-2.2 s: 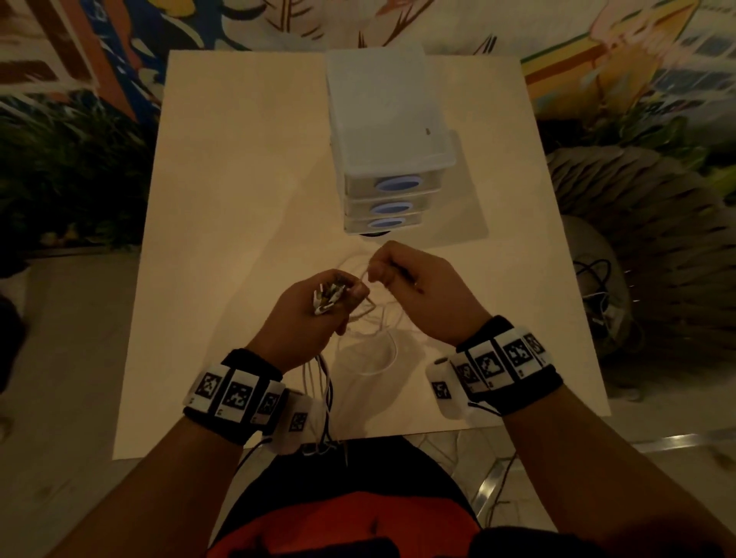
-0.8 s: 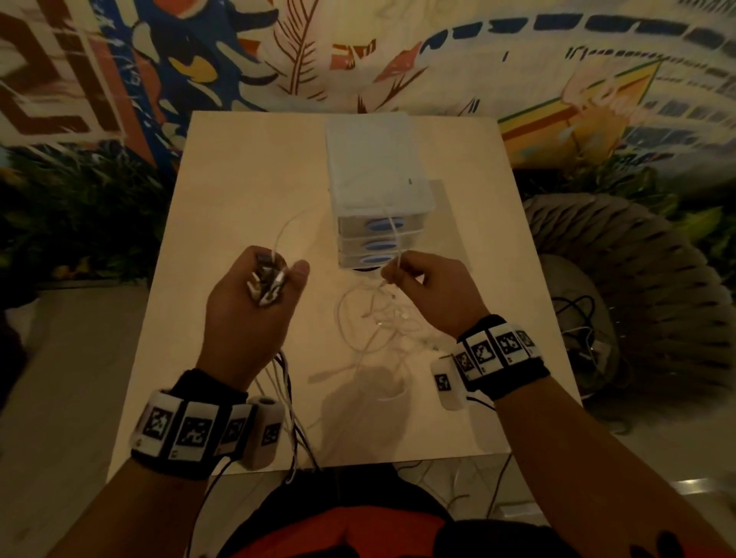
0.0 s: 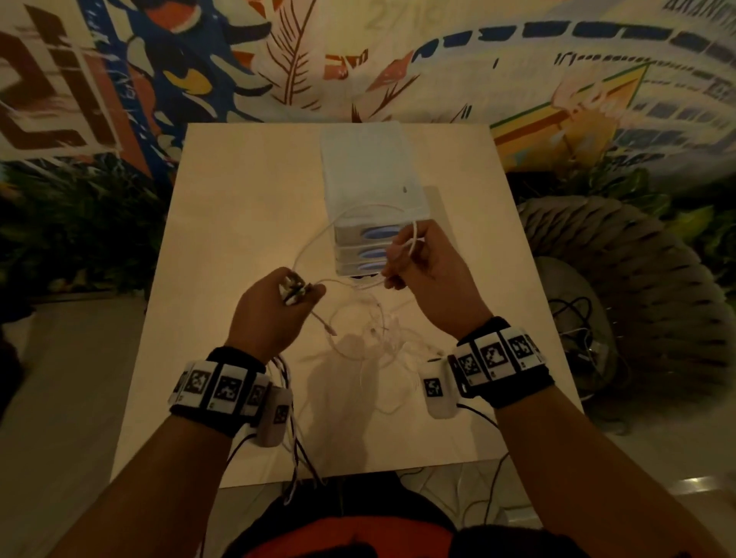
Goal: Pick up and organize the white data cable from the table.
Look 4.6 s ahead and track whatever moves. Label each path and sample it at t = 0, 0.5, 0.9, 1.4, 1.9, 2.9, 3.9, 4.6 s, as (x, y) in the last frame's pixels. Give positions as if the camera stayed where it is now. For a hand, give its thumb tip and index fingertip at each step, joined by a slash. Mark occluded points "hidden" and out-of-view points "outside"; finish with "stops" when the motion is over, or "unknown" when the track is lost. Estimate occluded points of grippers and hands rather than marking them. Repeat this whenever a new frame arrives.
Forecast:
bundle of black and white cables: (290, 295) (273, 294) (348, 306) (310, 295) (243, 278) (329, 293) (290, 280) (256, 285)
white data cable: (374, 219) (374, 227) (371, 244) (369, 263) (307, 244) (360, 238) (334, 236) (347, 334)
left hand: (322, 284)/(300, 297) (316, 304)/(280, 300) (380, 307)/(362, 304) (338, 285)/(322, 309) (276, 255)/(268, 288) (360, 283)/(356, 294) (320, 269)/(307, 294) (305, 257)/(289, 282)
right hand: (393, 251)/(394, 247) (425, 245)/(410, 250) (379, 235)/(376, 236) (349, 314)/(347, 313) (382, 310)/(387, 310) (386, 232)/(380, 230) (432, 244)/(433, 237) (504, 499)/(509, 504)

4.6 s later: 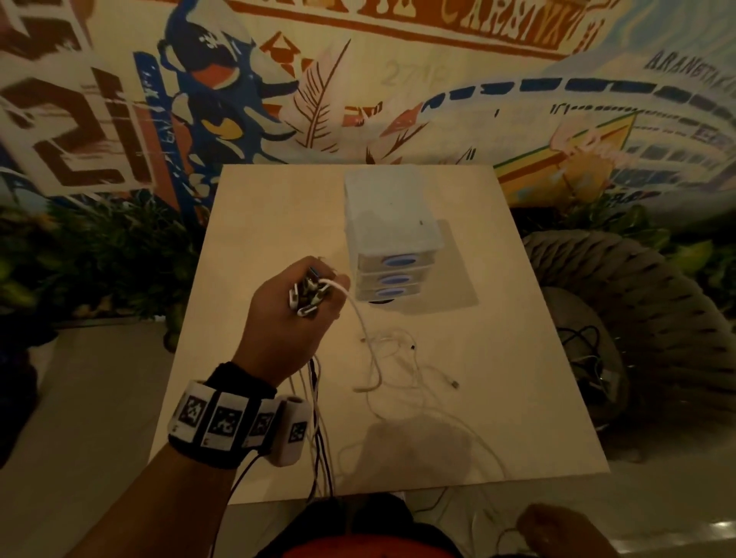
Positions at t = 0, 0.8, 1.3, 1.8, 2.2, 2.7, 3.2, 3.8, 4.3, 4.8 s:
bundle of black and white cables: (306, 299) (359, 345) (376, 363) (329, 310) (339, 316) (342, 313) (313, 326) (325, 338) (308, 338) (364, 364)
white data cable: (370, 351) (397, 346) (395, 333) (367, 309) hidden hidden hidden hidden hidden hidden
left hand: (348, 276)/(332, 297) (388, 345)/(398, 342) (396, 365)/(415, 347) (347, 264)/(376, 277) (355, 260)/(362, 285) (368, 287)/(388, 291) (330, 261)/(346, 248) (327, 240)/(308, 288) (308, 239)/(282, 285) (415, 317)/(385, 344)
right hand: (523, 524)/(527, 529) (426, 267)/(405, 287) (400, 294)/(394, 278) (383, 321)/(379, 304) (339, 350)/(342, 320) (335, 330)/(337, 365) (381, 443)/(403, 462) (436, 465)/(454, 499) (466, 460)/(493, 487) (423, 394)/(434, 286)

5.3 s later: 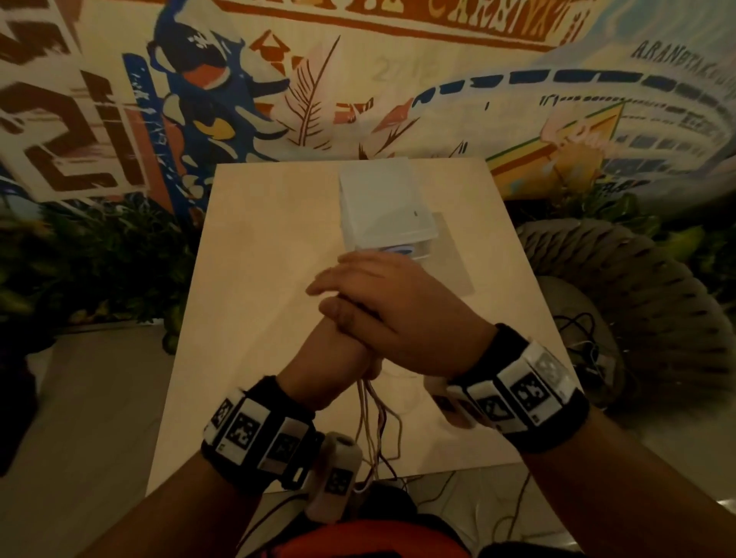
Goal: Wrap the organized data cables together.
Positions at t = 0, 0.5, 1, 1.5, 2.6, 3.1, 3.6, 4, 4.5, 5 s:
bundle of black and white cables: (367, 385) (318, 352) (314, 380) (310, 383) (295, 334) (302, 324) (330, 340) (364, 352) (323, 350) (345, 381)
thin white data cable: (393, 345) (393, 345) (393, 345) (385, 339) (388, 312) (400, 332) (402, 423) hidden hidden hidden
left hand: (382, 332)/(386, 302) (316, 258)/(308, 303) (322, 309)/(303, 343) (319, 322)/(300, 353) (277, 253)/(288, 289) (287, 240)/(299, 277) (337, 250)/(329, 285) (401, 316)/(409, 316) (316, 259)/(326, 297) (353, 299)/(344, 335)
right hand: (327, 299)/(312, 276) (368, 423)/(397, 442) (402, 354)/(412, 359) (391, 332)/(398, 332) (454, 327)/(447, 338) (469, 364)/(473, 386) (435, 495)/(434, 478) (418, 423)/(398, 342) (353, 435)/(386, 451) (423, 479)/(413, 456)

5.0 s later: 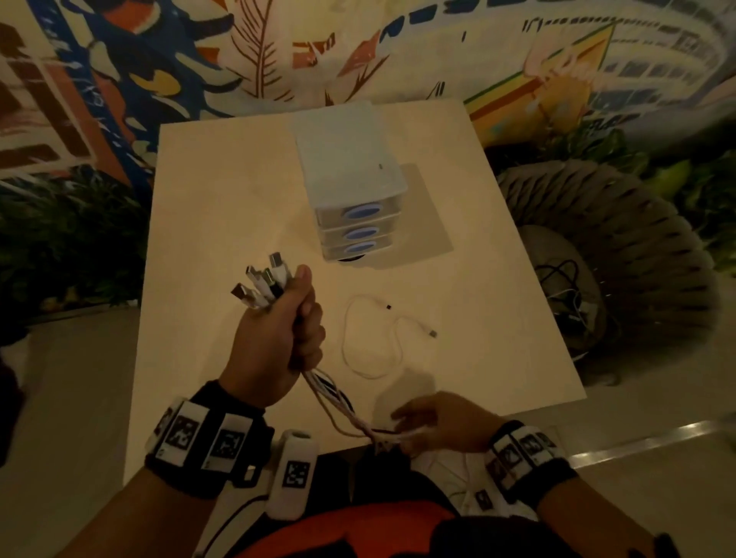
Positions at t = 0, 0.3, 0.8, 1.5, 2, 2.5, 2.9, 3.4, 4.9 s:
bundle of black and white cables: (301, 362) (310, 368) (284, 352) (310, 332) (286, 302) (242, 277) (276, 293) (319, 295) (316, 324)
short white data cable: (376, 341) (376, 341) (373, 340) (344, 318) (359, 344) (346, 343) (357, 396) hidden hidden
left hand: (304, 271)/(296, 312) (318, 281)/(307, 319) (290, 265)/(320, 289) (329, 243)/(358, 277) (259, 205)/(285, 259) (212, 159)/(199, 211) (274, 182)/(241, 230) (337, 174)/(316, 243) (354, 212)/(318, 260)
right hand: (400, 446)/(392, 422) (415, 324)/(427, 309) (410, 317)/(417, 312) (345, 269)/(339, 215) (336, 299)/(315, 301) (404, 380)/(410, 405) (437, 451)/(429, 426) (284, 314)/(294, 343) (453, 375)/(446, 298)

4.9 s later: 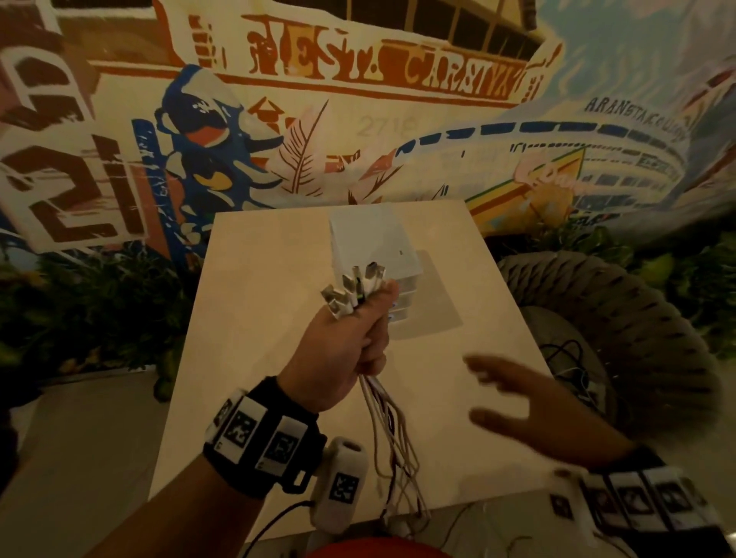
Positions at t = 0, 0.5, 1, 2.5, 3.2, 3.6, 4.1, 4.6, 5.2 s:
bundle of black and white cables: (367, 368) (370, 382) (363, 352) (416, 357) (383, 360) (389, 315) (351, 309) (372, 327) (398, 350)
right hand: (472, 423)/(462, 360) (334, 292)/(326, 292) (350, 312)/(362, 220) (370, 323)/(380, 359) (369, 389)/(383, 391) (368, 336)/(377, 351) (355, 381)/(377, 391) (396, 331)/(402, 370) (375, 309)/(382, 369)

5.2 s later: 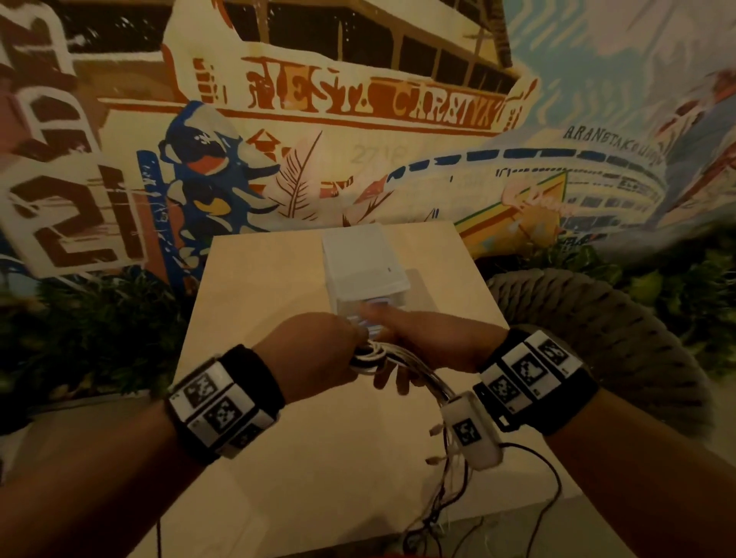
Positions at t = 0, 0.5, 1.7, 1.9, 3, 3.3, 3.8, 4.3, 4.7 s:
bundle of black and white cables: (379, 356) (364, 346) (307, 289) (332, 304) (378, 351) (373, 358) (380, 311) (334, 285) (354, 319)
left hand: (360, 363)/(363, 348) (359, 341)/(358, 336) (346, 258)/(319, 281) (363, 296)/(349, 313) (366, 353)/(356, 356) (363, 357)/(351, 364) (379, 332)/(381, 294) (362, 258)/(367, 277) (380, 320)/(387, 311)
right hand: (355, 314)/(364, 374) (357, 357)/(376, 364) (384, 324)/(399, 363) (382, 327)/(400, 362) (351, 392)/(361, 372) (359, 384)/(373, 387) (372, 341)/(383, 354) (351, 350)/(360, 359) (369, 331)/(372, 364)

